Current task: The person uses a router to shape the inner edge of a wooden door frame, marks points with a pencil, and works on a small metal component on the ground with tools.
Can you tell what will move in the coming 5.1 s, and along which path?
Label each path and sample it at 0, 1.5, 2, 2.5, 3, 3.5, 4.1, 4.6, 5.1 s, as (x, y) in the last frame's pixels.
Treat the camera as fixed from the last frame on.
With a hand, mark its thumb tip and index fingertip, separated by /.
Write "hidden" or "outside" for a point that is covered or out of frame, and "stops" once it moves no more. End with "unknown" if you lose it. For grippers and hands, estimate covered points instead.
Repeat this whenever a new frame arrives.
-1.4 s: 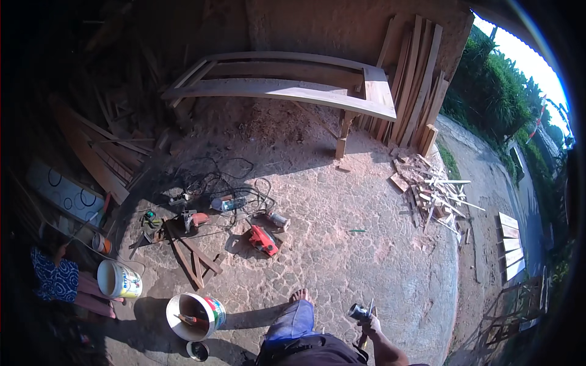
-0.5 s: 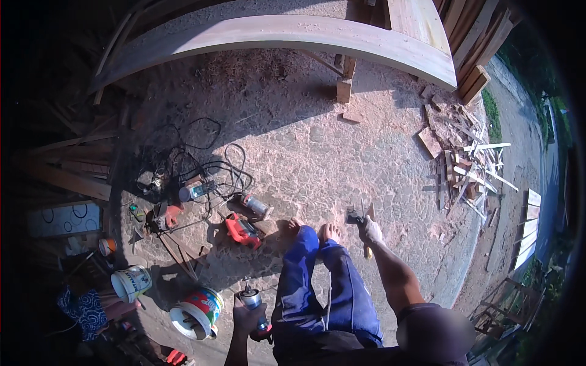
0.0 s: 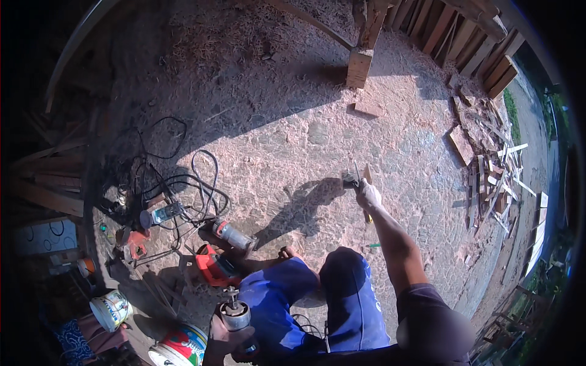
silver and red trim router: (237, 322) (256, 272) (278, 269) (281, 269) (281, 272) (279, 271) (239, 268) (191, 275) (157, 262)
clear router base with square plate: (355, 178) (344, 146) (293, 178) (283, 211) (279, 236) (280, 245) (249, 229) (216, 233) (185, 233)
pliers with red and yellow handles: (366, 210) hidden (391, 218) stops
left hand: (251, 332)/(241, 314) (271, 272)/(262, 252) (294, 270)/(290, 246) (295, 266)/(289, 237) (292, 270)/(278, 245) (291, 281)/(279, 256) (295, 295)/(284, 298) (200, 287)/(191, 244) (141, 277)/(134, 248)
right hand: (355, 187)/(361, 185) (355, 144)/(358, 145) (317, 168)/(305, 156) (308, 205)/(294, 194) (303, 233)/(291, 203) (300, 256)/(284, 229) (256, 242)/(244, 221) (224, 261)/(204, 250) (257, 264)/(249, 230)

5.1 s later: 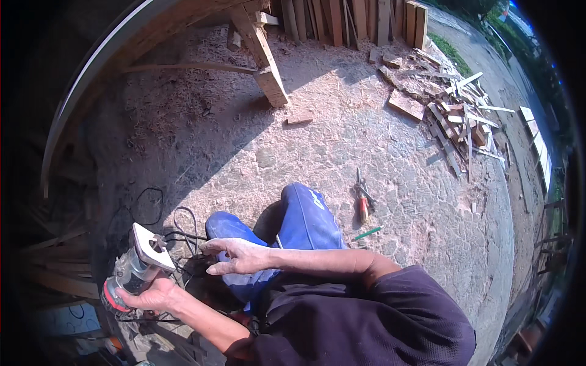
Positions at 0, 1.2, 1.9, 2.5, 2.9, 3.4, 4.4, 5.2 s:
silver and red trim router: (130, 277) (102, 281) hidden hidden hidden hidden (40, 90) hidden
clear router base with square plate: (150, 252) (133, 270) hidden hidden hidden (32, 123) (60, 72) hidden
green carpenter's pencil: (367, 233) (365, 218) (248, 71) outside outside outside outside outside
left hand: (115, 285)/(114, 270) (96, 280)/(98, 267) unknown
right hand: (214, 271)/(204, 244) (366, 224)/(369, 216) (245, 131)/(243, 133) (134, 15)/(139, 18) outside outside outside (163, 2)/(169, 8)

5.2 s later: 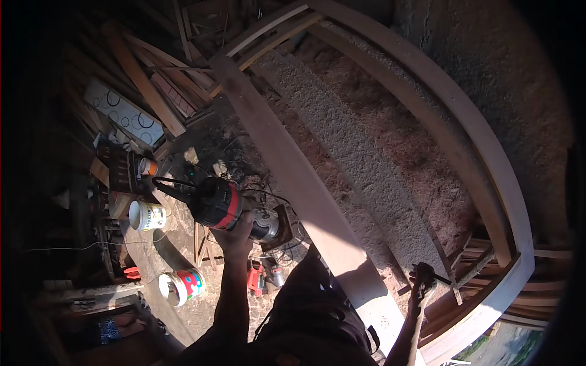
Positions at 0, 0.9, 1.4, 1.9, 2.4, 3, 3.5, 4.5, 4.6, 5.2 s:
silver and red trim router: (231, 210) (152, 146) (167, 99) (170, 75) (188, 47) (199, 43) (208, 41) (216, 52) (216, 54) (217, 60)
clear router base with square plate: (273, 228) (183, 151) (189, 105) (190, 85) (202, 59) (211, 56) (217, 56) (218, 65) (218, 65) (216, 72)
green carpenter's pencil: (438, 277) (355, 182) (324, 127) (290, 71) (279, 54) (274, 44) (259, 45) (265, 41) (273, 38) (266, 53)
left hand: (251, 212)/(231, 196) (158, 143)/(153, 137) (169, 96)/(169, 94) (171, 72)/(172, 70) (186, 43)/(194, 43) (198, 37)/(204, 39) (208, 36)/(212, 39) (217, 45)/(222, 51) (217, 46)/(223, 52) (218, 54)/(223, 59)
right hand: (423, 268)/(421, 264) (329, 176)/(329, 178) (303, 121)/(304, 124) (276, 66)/(275, 68) (270, 46)/(268, 48) (269, 35)/(267, 36) (261, 40)/(259, 41) (263, 37)/(265, 36) (270, 35)/(271, 34) (263, 43)/(263, 46)

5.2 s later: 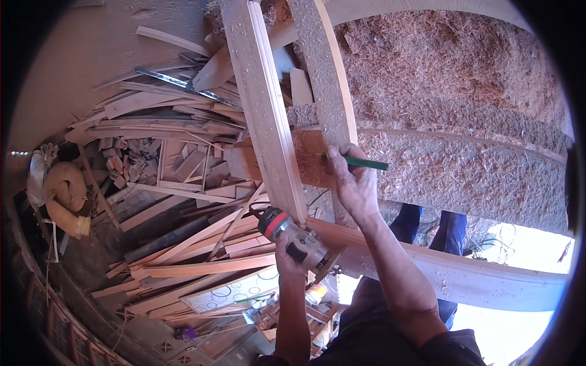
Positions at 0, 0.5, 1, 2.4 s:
silver and red trim router: (291, 237) (335, 213) (402, 184) (422, 178)
clear router base with square plate: (321, 258) (388, 236) (449, 183) (466, 183)
green carpenter's pencil: (361, 163) (482, 180) (477, 188) (440, 216)
left hand: (282, 235)/(294, 223) (323, 204)/(343, 195) (390, 171)/(403, 160) (450, 236)/(453, 215)
right hand: (329, 153)/(329, 155) (461, 184)/(451, 169) (451, 209)/(473, 175) (443, 241)/(458, 206)

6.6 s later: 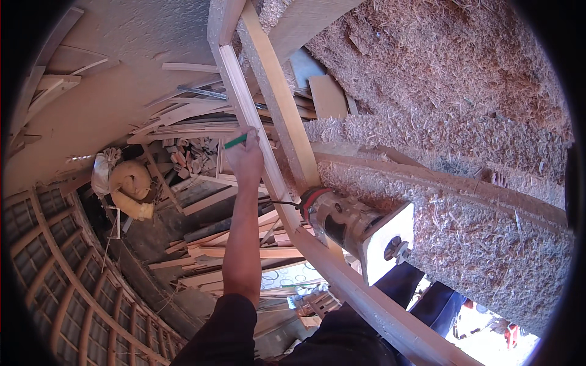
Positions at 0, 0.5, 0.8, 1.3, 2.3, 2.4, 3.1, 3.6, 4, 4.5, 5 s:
silver and red trim router: (341, 220) (341, 220) (341, 220) (341, 220) (341, 220) (341, 220) (348, 219) (278, 237) (217, 199) (214, 175) (216, 180)
clear router base with square plate: (382, 240) (382, 240) (382, 240) (382, 240) (382, 240) (382, 240) (400, 232) (324, 262) (249, 194) (248, 165) (252, 166)
green carpenter's pencil: (237, 141) (257, 187) (259, 193) (227, 119) (522, 269) (513, 276) (505, 278) stops
left hand: (252, 132)/(254, 131) (269, 177)/(271, 175) (272, 182)/(273, 179) (244, 116)/(245, 114) (494, 285)/(467, 281) (485, 298)/(457, 290) (317, 199)/(348, 198) (252, 229)/(283, 205) (213, 197)/(216, 185) (212, 175)/(204, 166) (212, 187)/(208, 169)

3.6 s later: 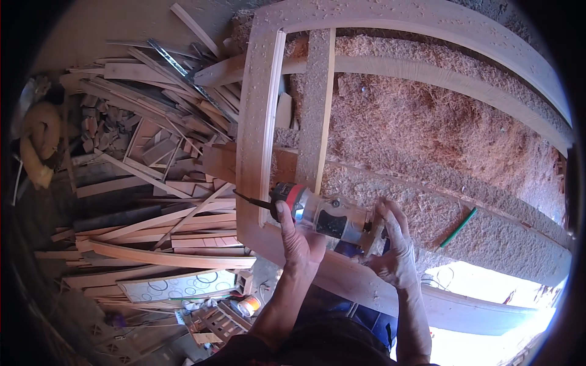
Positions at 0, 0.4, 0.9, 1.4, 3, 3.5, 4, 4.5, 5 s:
silver and red trim router: (316, 213) (235, 166) (218, 142) (213, 148) (210, 154) stops
clear router base with square plate: (363, 230) (286, 170) (263, 144) (257, 147) stops
left hand: (279, 206)/(300, 189) (223, 164)/(217, 153) (224, 140)/(209, 128) (218, 153)/(208, 132) (226, 161)/(203, 134) stops
right hand: (353, 260)/(379, 205) (295, 218)/(313, 162) (321, 246)/(338, 209) (326, 249)/(343, 212) (253, 161)/(242, 161) (256, 158)/(241, 163) (257, 155)/(242, 159) (262, 153)/(246, 156) (259, 156)/(241, 163)

